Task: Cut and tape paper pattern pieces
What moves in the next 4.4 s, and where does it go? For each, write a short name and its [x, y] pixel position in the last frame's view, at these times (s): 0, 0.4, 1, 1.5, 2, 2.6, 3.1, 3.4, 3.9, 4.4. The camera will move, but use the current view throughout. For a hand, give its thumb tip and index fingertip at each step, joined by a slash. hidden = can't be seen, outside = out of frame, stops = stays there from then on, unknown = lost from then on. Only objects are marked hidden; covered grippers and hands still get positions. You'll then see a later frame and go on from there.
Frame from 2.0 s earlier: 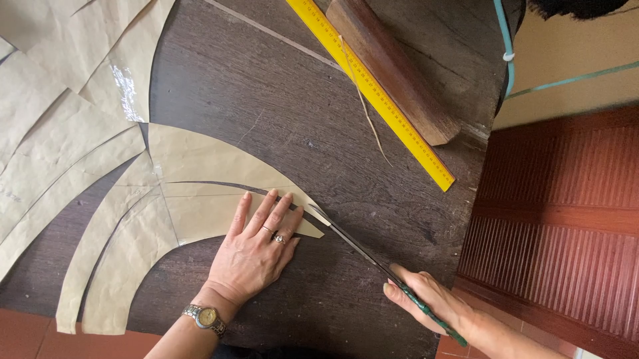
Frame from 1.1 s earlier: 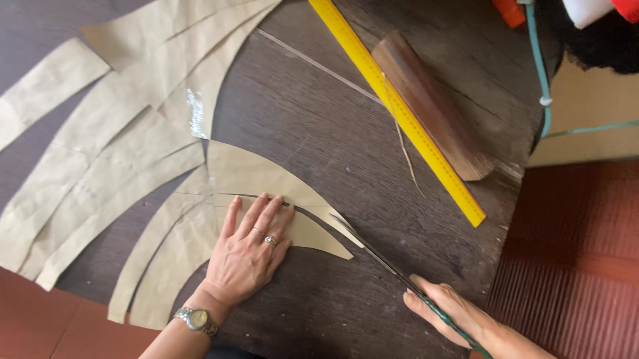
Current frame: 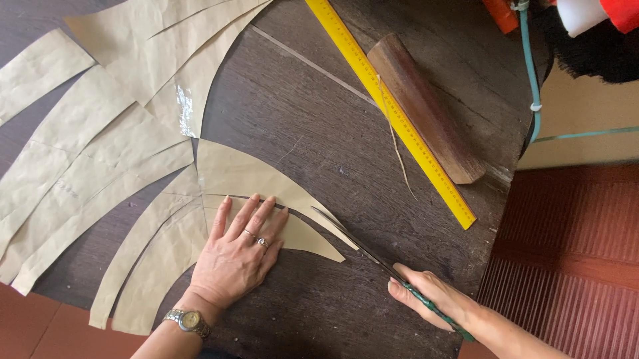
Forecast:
green-handled scissors: [392, 273] [394, 270] [384, 254] [370, 240] [370, 237] [355, 223] [341, 213] [340, 208] [324, 199] [312, 194]
slashed brown paper pattern: [202, 177] [200, 177] [200, 176] [196, 176] [193, 172] [192, 170] stops
left hand: [281, 242]/[287, 210] [281, 241]/[287, 212] [280, 242]/[285, 211] [273, 244]/[277, 209] [233, 231]/[231, 197] [232, 230]/[230, 198] [232, 231]/[219, 192] [231, 230]/[212, 191] stops
right hand: [388, 286]/[388, 274] [393, 282]/[397, 260] [380, 268]/[384, 270] [367, 252]/[376, 231] [366, 249]/[386, 254] [351, 236]/[378, 237] [336, 225]/[364, 223] [344, 224]/[347, 211] [322, 214]/[348, 208] [317, 211]/[322, 197]

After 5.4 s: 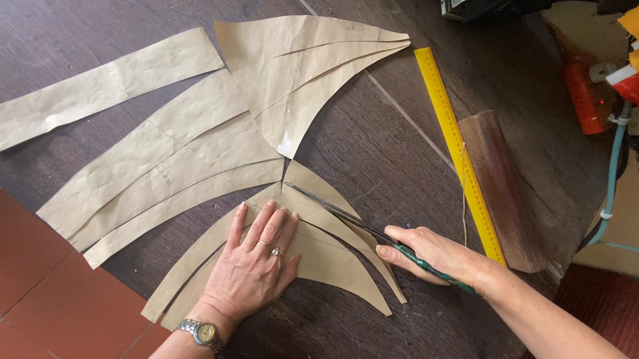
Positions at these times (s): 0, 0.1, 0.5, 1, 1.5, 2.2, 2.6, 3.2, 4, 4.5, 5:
green-handled scissors: [379, 236] [379, 236] [379, 238] [378, 240] [377, 241] [400, 256] [424, 224] [418, 188] stops
slashed brown paper pattern: [280, 187] [280, 187] [280, 187] [280, 188] [279, 188] [279, 188] [274, 186] [265, 166] [265, 161] stops
left hand: [301, 257]/[297, 215] [301, 257]/[297, 215] [301, 257]/[297, 215] [300, 257]/[297, 216] [301, 257]/[296, 215] [300, 259]/[296, 217] [290, 256]/[292, 215] [159, 126]/[182, 95] [226, 181]/[262, 164] [235, 205]/[261, 195] [241, 209]/[263, 194]
right hand: [379, 251]/[406, 251] [381, 254]/[401, 251] [384, 258]/[379, 237] [386, 264]/[383, 235] [387, 270]/[381, 236] [402, 276]/[427, 275] [419, 254]/[436, 227] [319, 220]/[336, 202] [260, 204]/[283, 190] [271, 205]/[284, 188] [289, 212]/[288, 187]

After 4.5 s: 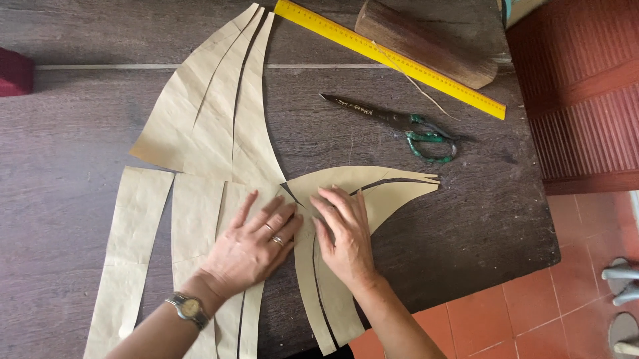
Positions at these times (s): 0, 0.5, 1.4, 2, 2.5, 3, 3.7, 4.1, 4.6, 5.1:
left hand: [295, 242]/[302, 219] [304, 240]/[305, 217] [299, 241]/[307, 229] [295, 219]/[305, 203] [296, 205]/[304, 188] [304, 186]/[298, 170] [296, 177]/[291, 177] [275, 217]/[279, 212] [274, 220]/[280, 204] [274, 219]/[282, 202]
right hand: [316, 218]/[310, 199] [330, 209]/[313, 197] [329, 206]/[314, 200] [333, 199]/[321, 190] [322, 209]/[315, 198] [305, 214]/[306, 201] [305, 217]/[301, 198] [304, 218]/[300, 199] [303, 218]/[300, 200] [304, 217]/[295, 202]

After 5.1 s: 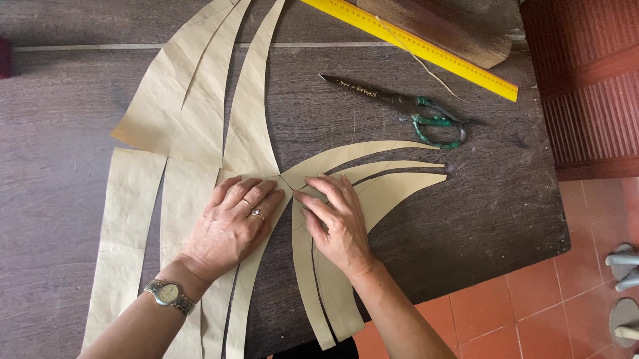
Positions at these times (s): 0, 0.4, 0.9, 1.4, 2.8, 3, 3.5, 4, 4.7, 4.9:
slashed brown paper pattern: [281, 187] [279, 187] [279, 188] [279, 187] [266, 178] stops
piece of clear tape: hidden hidden hidden hidden hidden hidden [16, 50] [55, 140] [264, 247] [275, 247]
left hand: [271, 211]/[279, 193] [273, 213]/[289, 194] [271, 219]/[285, 198] [275, 219]/[288, 199] outside outside outside [41, 161]/[31, 131] [258, 253]/[258, 255] [271, 249]/[271, 252]
right hand: [303, 208]/[293, 193] [303, 209]/[293, 193] [314, 206]/[301, 195] [313, 208]/[304, 195] outside outside [22, 51]/[29, 55] [78, 154]/[66, 144] [268, 255]/[267, 245] [275, 252]/[281, 253]

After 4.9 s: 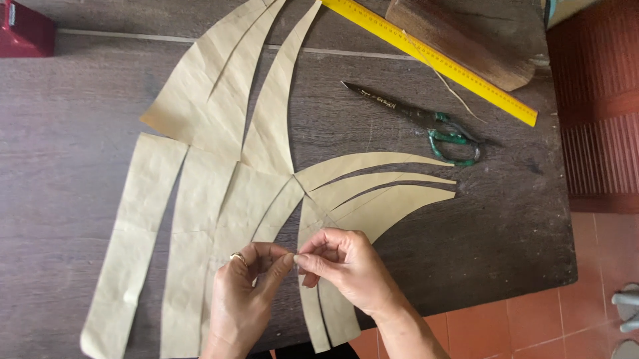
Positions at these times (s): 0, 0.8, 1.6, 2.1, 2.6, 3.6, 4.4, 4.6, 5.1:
slashed brown paper pattern: [291, 186] [281, 202] stops
piece of clear tape: [295, 255] [325, 185] [305, 183] [306, 189] [306, 192] [301, 179] [301, 192] stops
left hand: [290, 257]/[289, 260] [267, 231]/[288, 216] [283, 231]/[291, 215] [287, 229]/[289, 209] [288, 231]/[294, 213] [282, 233]/[289, 210] [273, 236]/[288, 212] [272, 237]/[288, 213] [280, 240]/[285, 215]
right hand: [295, 260]/[300, 262] [338, 188]/[334, 185] [319, 196]/[313, 191] [317, 197]/[312, 196] [317, 200]/[311, 197] [313, 188]/[309, 182] [306, 187]/[307, 188] stops

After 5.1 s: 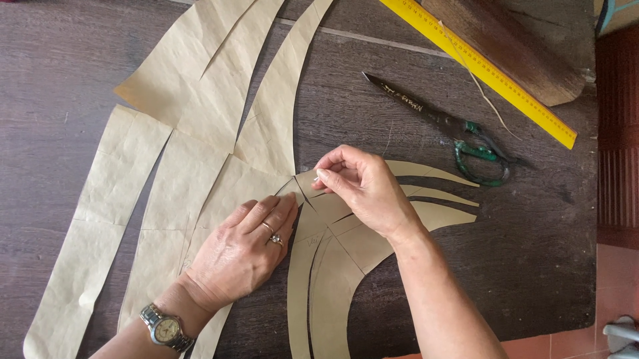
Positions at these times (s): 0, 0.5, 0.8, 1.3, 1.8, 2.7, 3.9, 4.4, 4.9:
piece of clear tape: [313, 178] [313, 179] [308, 181] [307, 181] [306, 178] [308, 179] [300, 186] [307, 178] [306, 181]
right hand: [318, 173]/[318, 176] [316, 175]/[319, 176] [312, 178]/[314, 180] [314, 177]/[314, 180] [311, 172]/[314, 175] [312, 174]/[316, 178] [304, 183]/[305, 187] [315, 167]/[319, 172] [313, 174]/[318, 179]

